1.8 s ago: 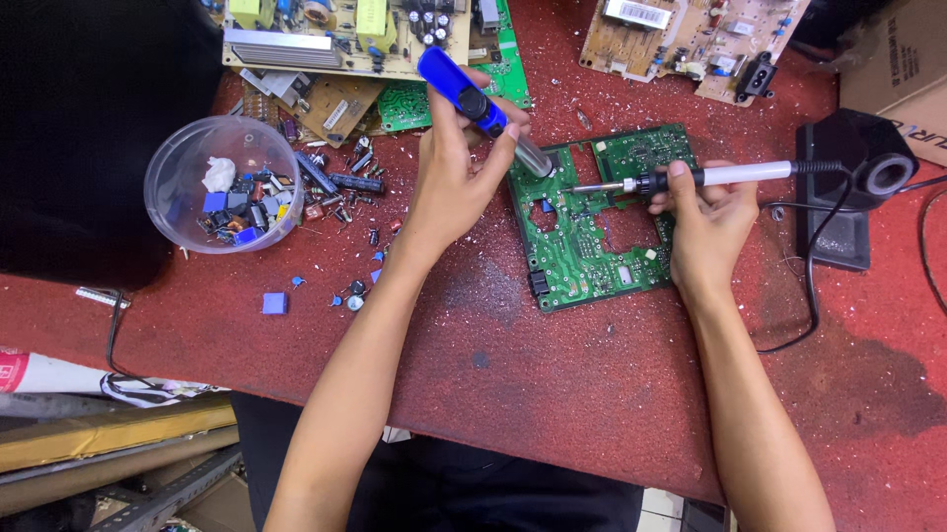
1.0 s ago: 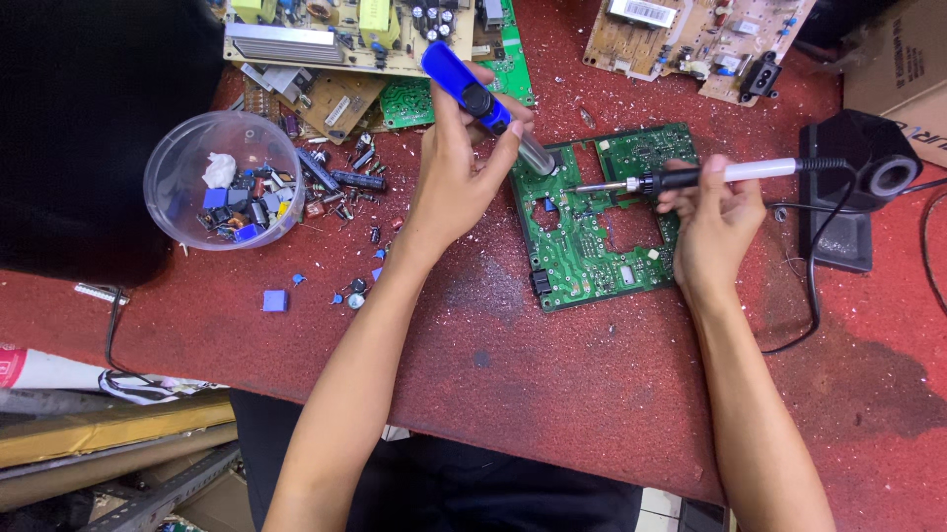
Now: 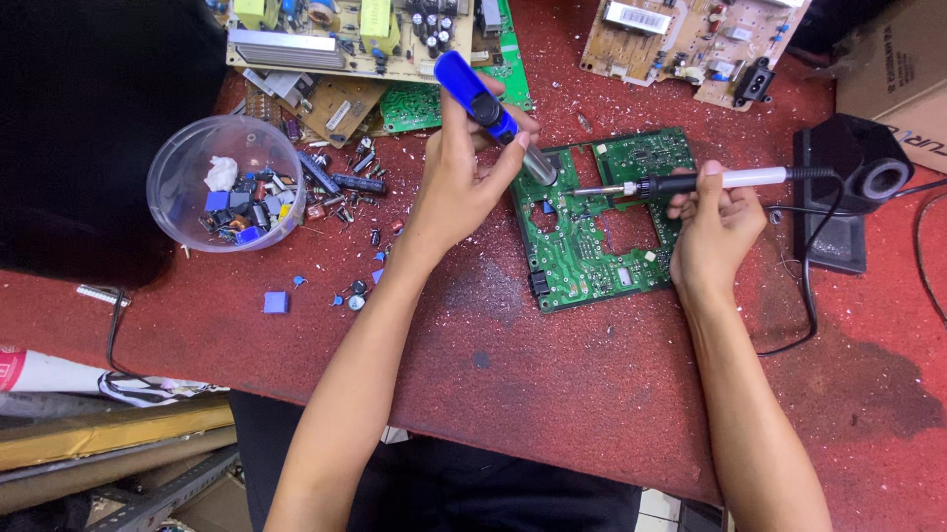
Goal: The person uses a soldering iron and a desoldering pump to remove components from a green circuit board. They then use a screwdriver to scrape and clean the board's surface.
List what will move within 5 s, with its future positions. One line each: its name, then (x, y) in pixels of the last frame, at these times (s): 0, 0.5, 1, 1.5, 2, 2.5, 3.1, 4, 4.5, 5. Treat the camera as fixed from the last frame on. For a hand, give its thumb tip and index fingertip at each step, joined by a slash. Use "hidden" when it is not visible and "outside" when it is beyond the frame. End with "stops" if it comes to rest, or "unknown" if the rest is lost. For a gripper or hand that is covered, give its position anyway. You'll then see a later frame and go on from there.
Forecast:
blue desoldering pump: (496, 118) (492, 116) (495, 117) (494, 117) (491, 114) (483, 110) (516, 123) (482, 110) (462, 100) (434, 95)
white and black soldering iron: (698, 182) (698, 182) (696, 181) (697, 183) (707, 182) (701, 210) (717, 189) (708, 187) (716, 180) (722, 192)
left hand: (524, 135)/(503, 95) (524, 134)/(501, 93) (525, 135)/(503, 92) (525, 135)/(503, 92) (521, 132)/(498, 89) (512, 126)/(489, 84) (542, 141)/(524, 95) (510, 108)/(485, 77) (488, 97)/(459, 59) (446, 89)/(421, 34)
right hand: (714, 164)/(706, 178) (713, 165)/(709, 182) (710, 163)/(706, 180) (713, 164)/(707, 179) (713, 167)/(709, 174) (690, 193)/(700, 199) (713, 173)/(710, 174) (718, 172)/(710, 172) (714, 164)/(706, 165) (689, 179)/(695, 181)

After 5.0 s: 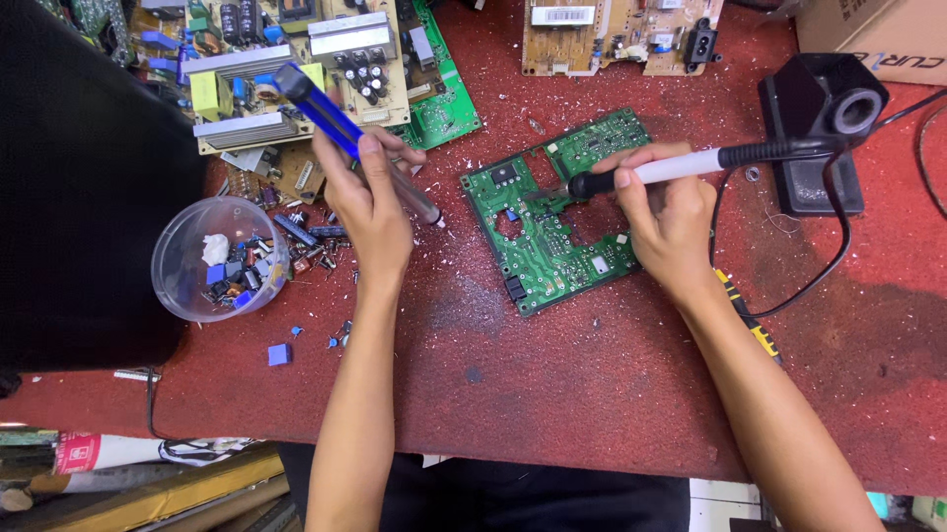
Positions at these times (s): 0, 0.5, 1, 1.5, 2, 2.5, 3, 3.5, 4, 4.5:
blue desoldering pump: (360, 146) (360, 163) (373, 164) (364, 153) (393, 140) (424, 149) (428, 151) (432, 152) (424, 148) (443, 156)
left hand: (366, 140)/(335, 97) (300, 152)/(375, 157) (350, 140)/(352, 140) (385, 156)/(373, 121) (414, 146)/(396, 112) (451, 158)/(429, 128) (456, 160)/(436, 132) (458, 161)/(436, 134) (453, 158)/(431, 129) (471, 168)/(451, 140)
right hand: (622, 166)/(631, 166) (641, 153)/(650, 151) (635, 161)/(647, 160) (620, 165)/(633, 164) (644, 155)/(651, 158) (634, 163)/(641, 164) (640, 158)/(644, 160) (637, 163)/(642, 164) (664, 150)/(659, 149) (663, 150)/(661, 151)

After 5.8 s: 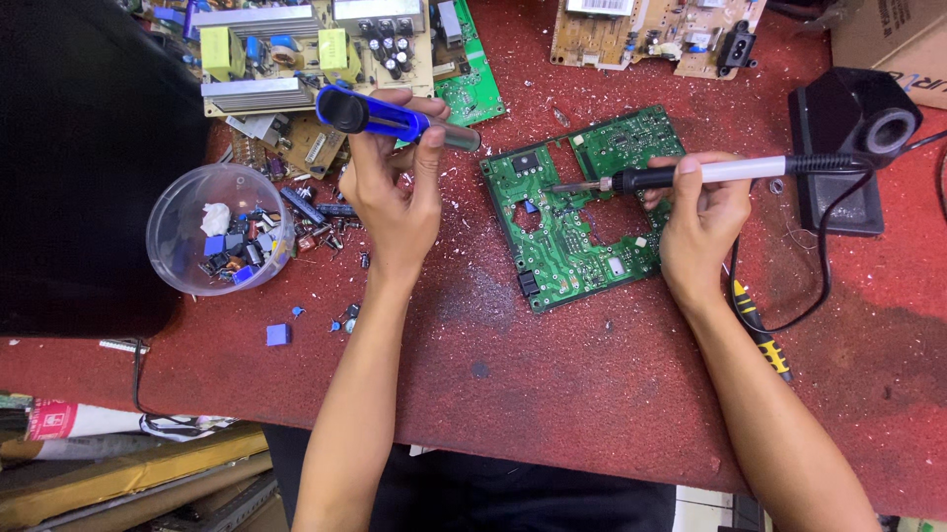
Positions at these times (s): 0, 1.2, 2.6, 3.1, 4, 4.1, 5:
blue desoldering pump: (398, 123) (383, 118) (409, 122) (471, 147) (410, 110) (408, 109) (432, 167)
white and black soldering iron: (695, 174) (688, 171) (696, 176) (714, 168) outside outside (940, 166)
left hand: (433, 127)/(407, 101) (411, 119)/(390, 91) (427, 130)/(415, 75) (503, 157)/(481, 128) (428, 125)/(398, 76) (428, 125)/(397, 73) (449, 168)/(425, 129)
right hand: (691, 159)/(692, 165) (665, 161)/(672, 161) (669, 168)/(675, 166) (715, 153)/(709, 151) outside outside (917, 182)/(935, 180)

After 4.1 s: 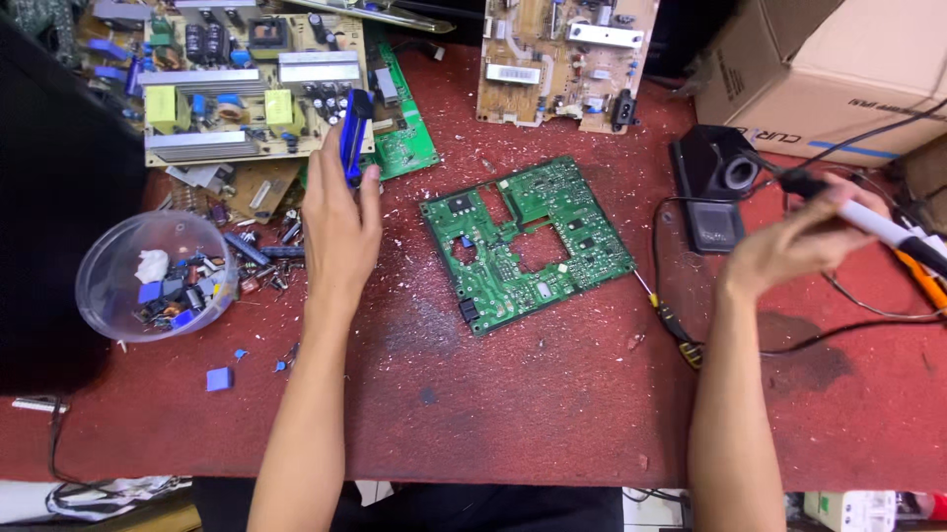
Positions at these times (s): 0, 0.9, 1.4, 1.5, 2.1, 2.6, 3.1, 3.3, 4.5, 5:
blue desoldering pump: (352, 155) (344, 222) (332, 246) (320, 244) (331, 246) stops
white and black soldering iron: (840, 205) (775, 194) stops
green circuit board with cutouts: (527, 244) (527, 244) (527, 244) (527, 244) (527, 244) (527, 244) (524, 266) (523, 267) (514, 266) (514, 266)
yellow and black screwdriver: (658, 307) (658, 307) (658, 307) (658, 307) (705, 317) (719, 370) (593, 367) (547, 358) (531, 346) (527, 345)
left hand: (371, 169)/(342, 125) (392, 207)/(368, 174) (393, 229)/(368, 193) (386, 224)/(361, 188) (409, 229)/(405, 189) (417, 227)/(421, 210) (443, 245)/(420, 251) (442, 256)/(418, 258) (442, 260)/(432, 249) (444, 263)/(430, 252)
right hand: (847, 197)/(846, 197) (762, 209)/(774, 207) (665, 362)/(696, 337) (665, 373)/(687, 361) (693, 376)/(708, 343) (739, 426)/(728, 386) (599, 398)/(602, 361) (558, 386)/(556, 352) (542, 368)/(537, 344) (540, 371)/(536, 340)

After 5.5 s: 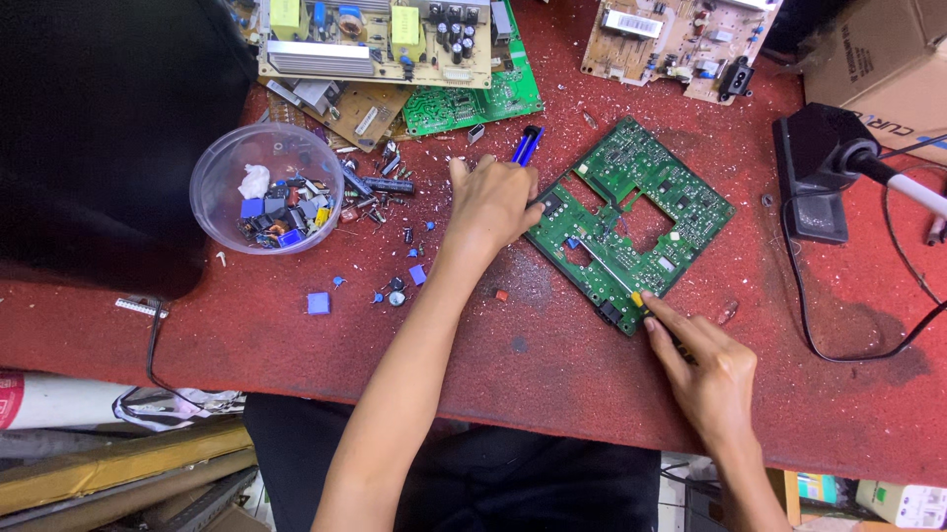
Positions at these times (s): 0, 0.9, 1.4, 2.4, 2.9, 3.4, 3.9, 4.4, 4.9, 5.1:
yellow and black screwdriver: (638, 300) (639, 302) (641, 296) (639, 308) (643, 304) (646, 292) (635, 287) (662, 286) (650, 276) (649, 267)
left hand: (544, 214)/(530, 201) (534, 206)/(528, 203) (540, 210)/(529, 204) (553, 185)/(545, 186) (557, 180)/(550, 183) (553, 181)/(550, 183) (550, 188)/(544, 187) (545, 194)/(539, 192) stops
right hand: (651, 327)/(648, 296) (648, 323)/(642, 304) (654, 319)/(648, 295) (649, 332)/(651, 308) (651, 328)/(654, 304) (651, 317)/(652, 288) (641, 310)/(634, 285) (668, 307)/(665, 282) (657, 300)/(657, 275) (659, 294)/(658, 262)

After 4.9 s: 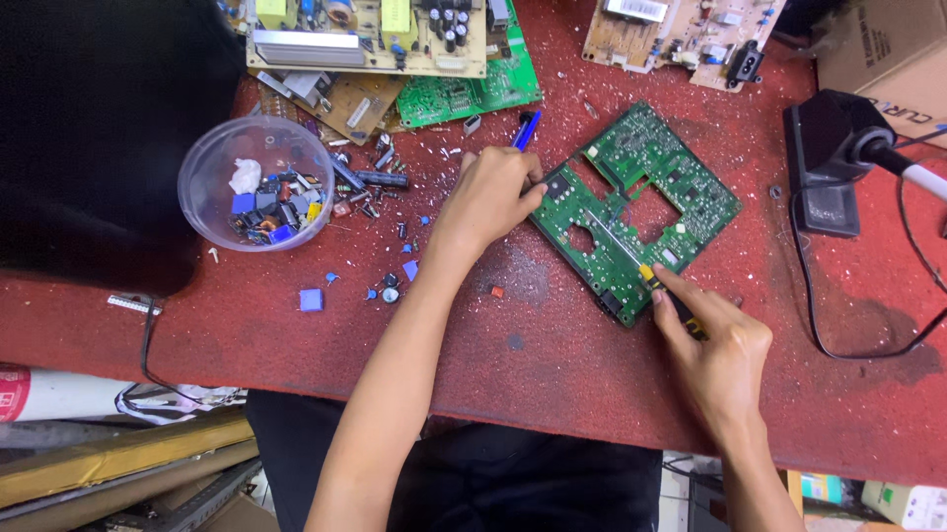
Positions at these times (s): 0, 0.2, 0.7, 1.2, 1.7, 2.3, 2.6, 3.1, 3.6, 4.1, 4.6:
green circuit board with cutouts: (633, 213) (635, 214) (647, 199) (643, 194) stops
yellow and black screwdriver: (648, 273) (648, 264) (708, 174) (694, 197) (677, 209) (669, 174) (663, 187) (668, 179) (658, 184) (669, 187) (662, 182)
left hand: (543, 188)/(535, 186) (541, 189)/(534, 187) (550, 167)/(553, 156) (551, 187)/(557, 154) (546, 204)/(549, 164) stops
right hand: (656, 298)/(656, 272) (658, 291)/(658, 259) (753, 171)/(767, 160) (706, 195)/(729, 184) (642, 205)/(669, 195) (622, 177)/(635, 176) (608, 182)/(627, 183) (614, 177)/(632, 178) (606, 183)/(621, 185) (617, 178)/(633, 183) (614, 181)/(629, 184)

